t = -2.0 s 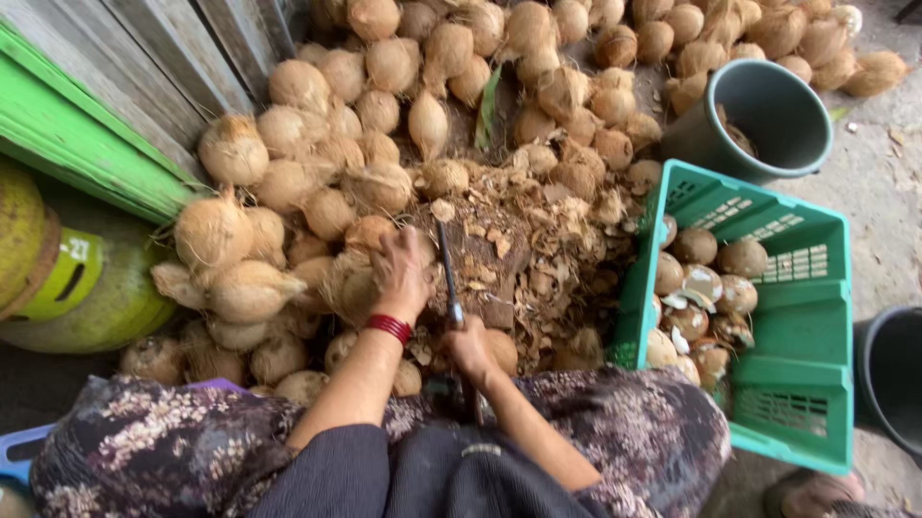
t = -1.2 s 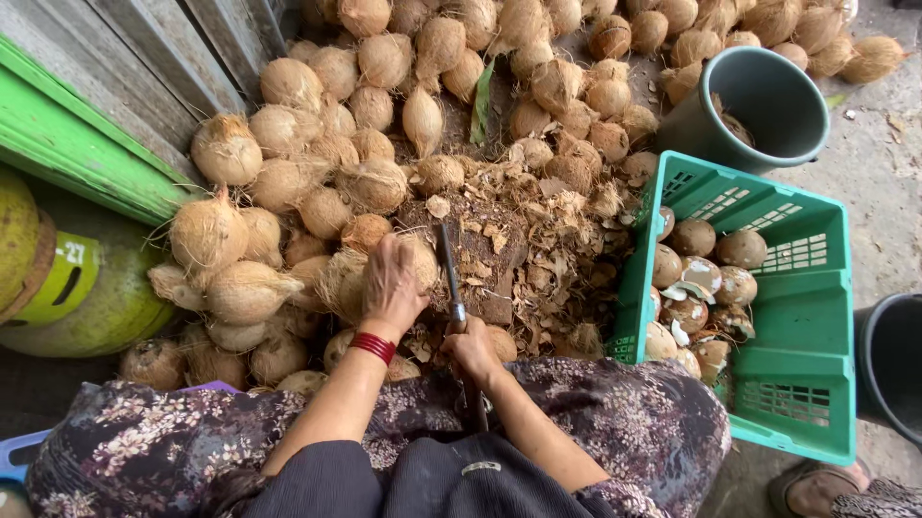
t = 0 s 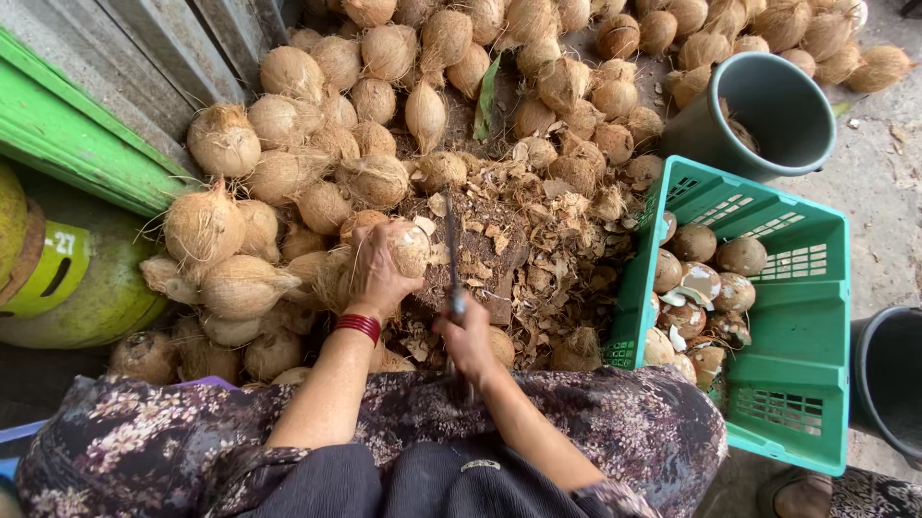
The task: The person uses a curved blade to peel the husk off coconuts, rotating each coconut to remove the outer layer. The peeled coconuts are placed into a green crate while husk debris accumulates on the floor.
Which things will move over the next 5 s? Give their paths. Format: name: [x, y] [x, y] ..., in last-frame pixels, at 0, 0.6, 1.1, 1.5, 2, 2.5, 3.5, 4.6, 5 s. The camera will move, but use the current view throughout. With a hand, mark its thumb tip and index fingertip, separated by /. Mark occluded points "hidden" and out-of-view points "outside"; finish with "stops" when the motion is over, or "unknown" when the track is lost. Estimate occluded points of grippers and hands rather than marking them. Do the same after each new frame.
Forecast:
wooden-handled machete: [455, 285] [474, 286] [500, 269] [448, 280] [462, 276] [469, 273] [451, 280] [455, 281] [447, 288]
left hand: [419, 281]/[395, 225] [433, 294]/[414, 231] [429, 286]/[410, 222] [427, 258]/[404, 197] [428, 276]/[434, 226] [430, 254]/[386, 202] [415, 272]/[409, 223] [417, 272]/[396, 220] [415, 272]/[393, 218]
right hand: [441, 322]/[444, 317] [442, 310]/[449, 311] [461, 313]/[469, 309] [438, 328]/[445, 320] [443, 323]/[448, 315] [448, 315]/[456, 311] [435, 331]/[446, 324] [444, 327]/[448, 327] [445, 332]/[445, 327]

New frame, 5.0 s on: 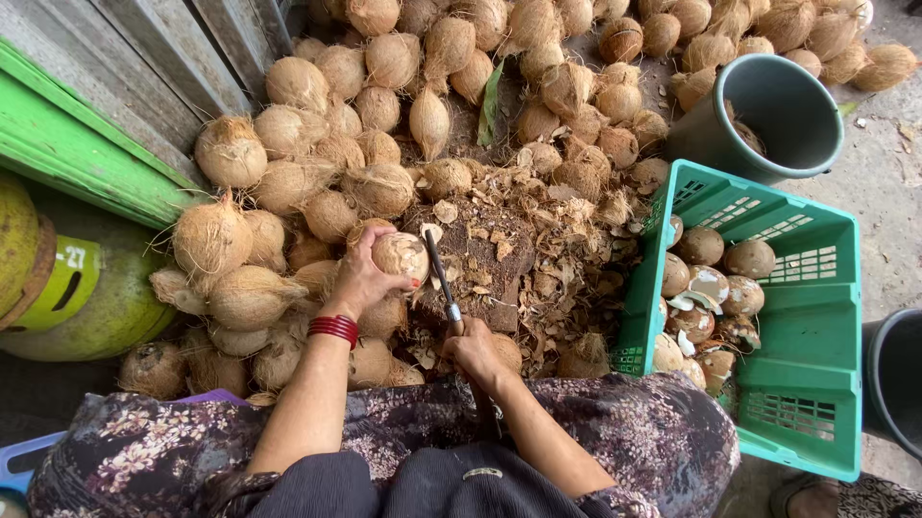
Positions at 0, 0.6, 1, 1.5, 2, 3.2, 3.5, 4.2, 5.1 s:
partly peeled coconut: [401, 259] [392, 248] [389, 259] [408, 261] [409, 261] [422, 267] stops
wooden-handled machete: [448, 299] [435, 290] [430, 299] [457, 295] [431, 297] [462, 297] [483, 282] [460, 303] [456, 303]
left hand: [416, 284]/[392, 231] [423, 276]/[392, 209] [429, 274]/[412, 267] [418, 292]/[410, 235] [437, 284]/[420, 252] [415, 291]/[425, 247] [418, 287]/[419, 244] [428, 290]/[422, 241] [432, 293]/[419, 245]
right hand: [447, 344]/[447, 339] [450, 340]/[442, 326] [453, 343]/[443, 329] [447, 340]/[452, 332] [447, 341]/[441, 333] [441, 339]/[445, 332] [457, 328]/[466, 327] [455, 330]/[457, 323] [437, 346]/[442, 339]

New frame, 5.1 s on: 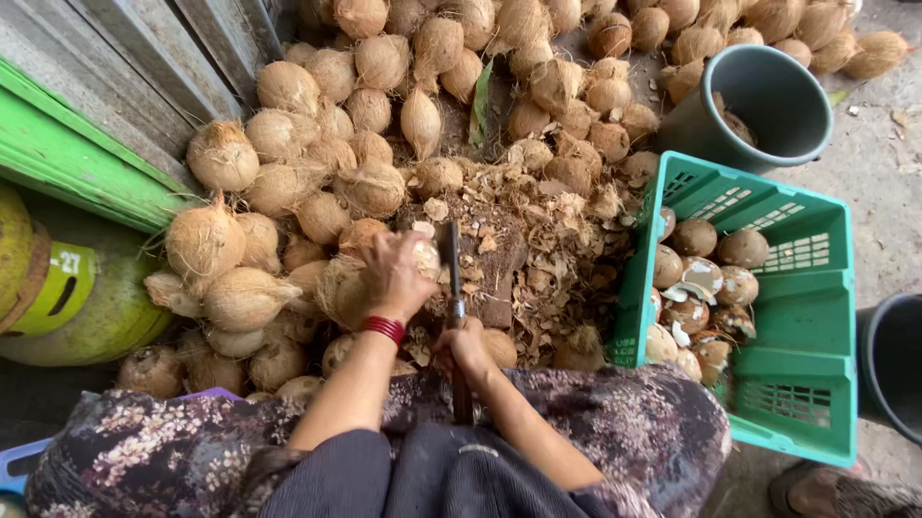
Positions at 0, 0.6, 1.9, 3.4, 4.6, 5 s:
left hand: [432, 286]/[418, 238] [427, 278]/[387, 226] [411, 282]/[418, 234] [424, 292]/[404, 225] [422, 290]/[406, 220] [421, 287]/[413, 218]
right hand: [437, 338]/[443, 331] [440, 337]/[438, 332] [448, 340]/[460, 336] [450, 330]/[448, 323] stops

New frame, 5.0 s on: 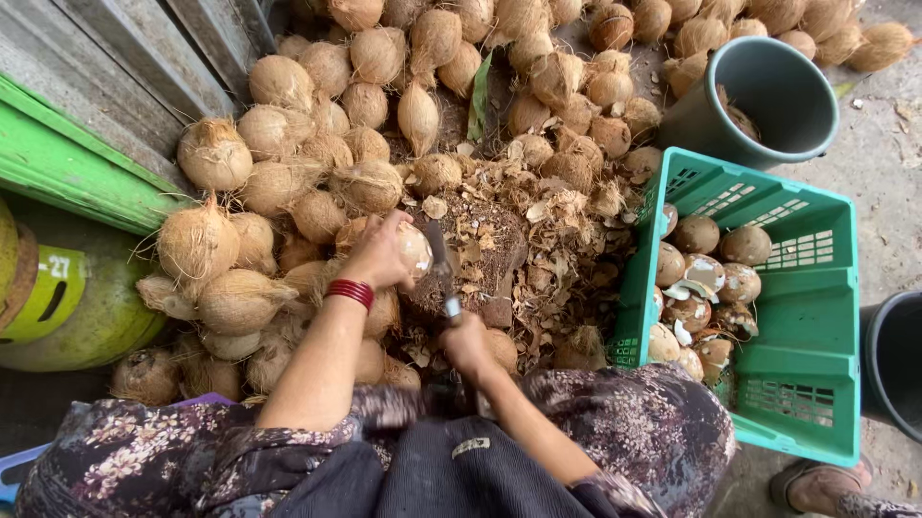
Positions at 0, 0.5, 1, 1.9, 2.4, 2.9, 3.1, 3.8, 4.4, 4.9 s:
wooden-handled machete: [448, 294] [447, 291] [451, 289] [451, 291] [463, 274] [437, 281] [463, 278] [460, 294] [456, 285] [450, 289]
left hand: [415, 291]/[406, 220] [418, 286]/[394, 220] [422, 281]/[384, 218] [432, 274]/[420, 225] [399, 286]/[402, 226] [402, 280]/[404, 217] [411, 275]/[409, 221] [414, 277]/[415, 222] [432, 278]/[381, 233] [416, 269]/[394, 227]

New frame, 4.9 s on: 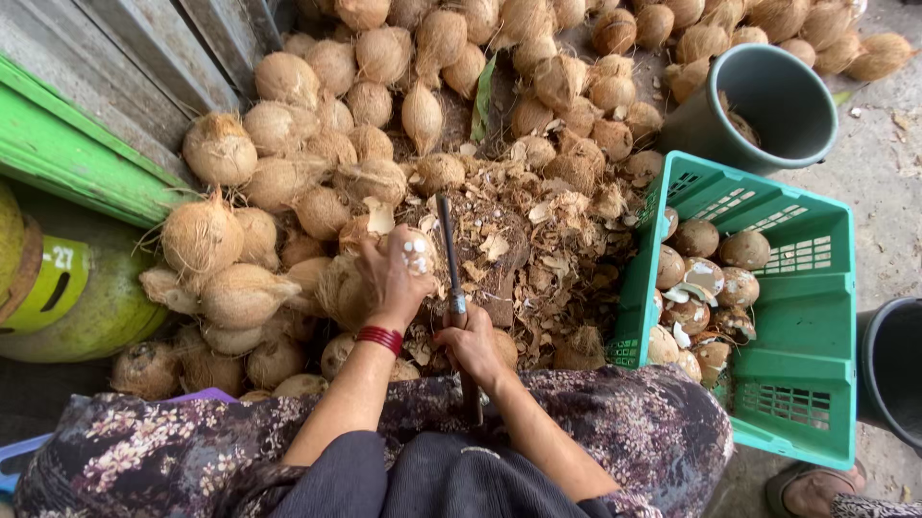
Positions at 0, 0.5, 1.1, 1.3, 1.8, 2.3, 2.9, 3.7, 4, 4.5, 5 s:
wooden-handled machete: [455, 291] [478, 274] [451, 294] [445, 290] [451, 311] [459, 293] [476, 280] [481, 276] [470, 289] [469, 291] [445, 286]
left hand: [421, 271]/[401, 228] [432, 278]/[413, 228] [424, 283]/[404, 227] [427, 288]/[403, 228] [429, 287]/[409, 230] [436, 291]/[421, 234] [441, 288]/[432, 231] [436, 274]/[428, 233] [436, 282]/[421, 235] [431, 286]/[421, 234] [424, 264]/[416, 227]
right hand: [442, 335]/[450, 328] [456, 321]/[461, 315] [443, 327]/[450, 323] [439, 343]/[442, 335] [442, 339]/[445, 335] [449, 335]/[453, 333] [459, 326]/[466, 325] [462, 310]/[469, 311] [455, 341]/[461, 334] [451, 332]/[450, 320] [442, 317]/[445, 310]

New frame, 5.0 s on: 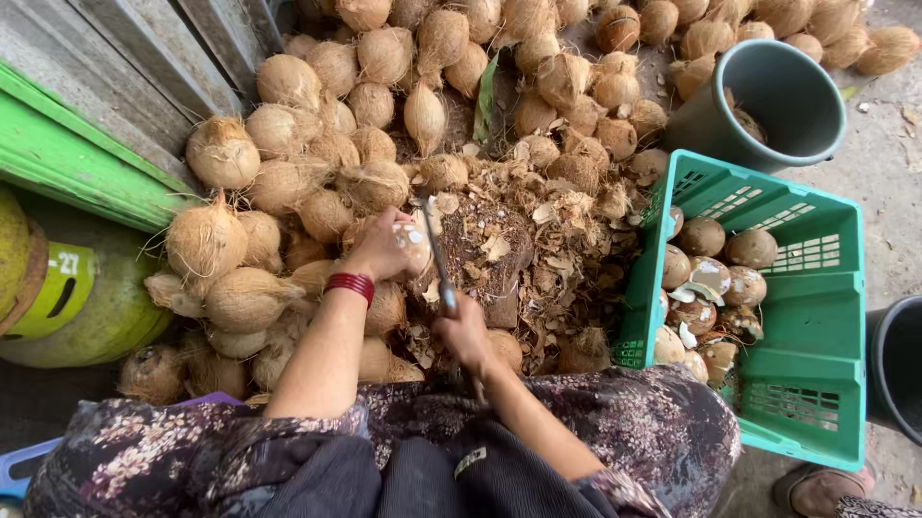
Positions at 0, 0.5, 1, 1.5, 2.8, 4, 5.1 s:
partly peeled coconut: [408, 246] [419, 239] [412, 262] [406, 258] [390, 264] [408, 255] [403, 252]
wooden-handled machete: [444, 285] [484, 277] [465, 268] [451, 298] [448, 289] [468, 277] [439, 284]
left hand: [422, 264]/[414, 227] [426, 264]/[415, 219] [425, 285]/[420, 237] [413, 287]/[408, 233] [419, 287]/[374, 240] [423, 293]/[393, 230] [419, 283]/[399, 223]
right hand: [441, 317]/[444, 309] [455, 307]/[464, 313] [448, 317]/[458, 311] [433, 336]/[438, 331] [446, 339]/[452, 332] [452, 326]/[458, 326] [446, 330]/[443, 325]

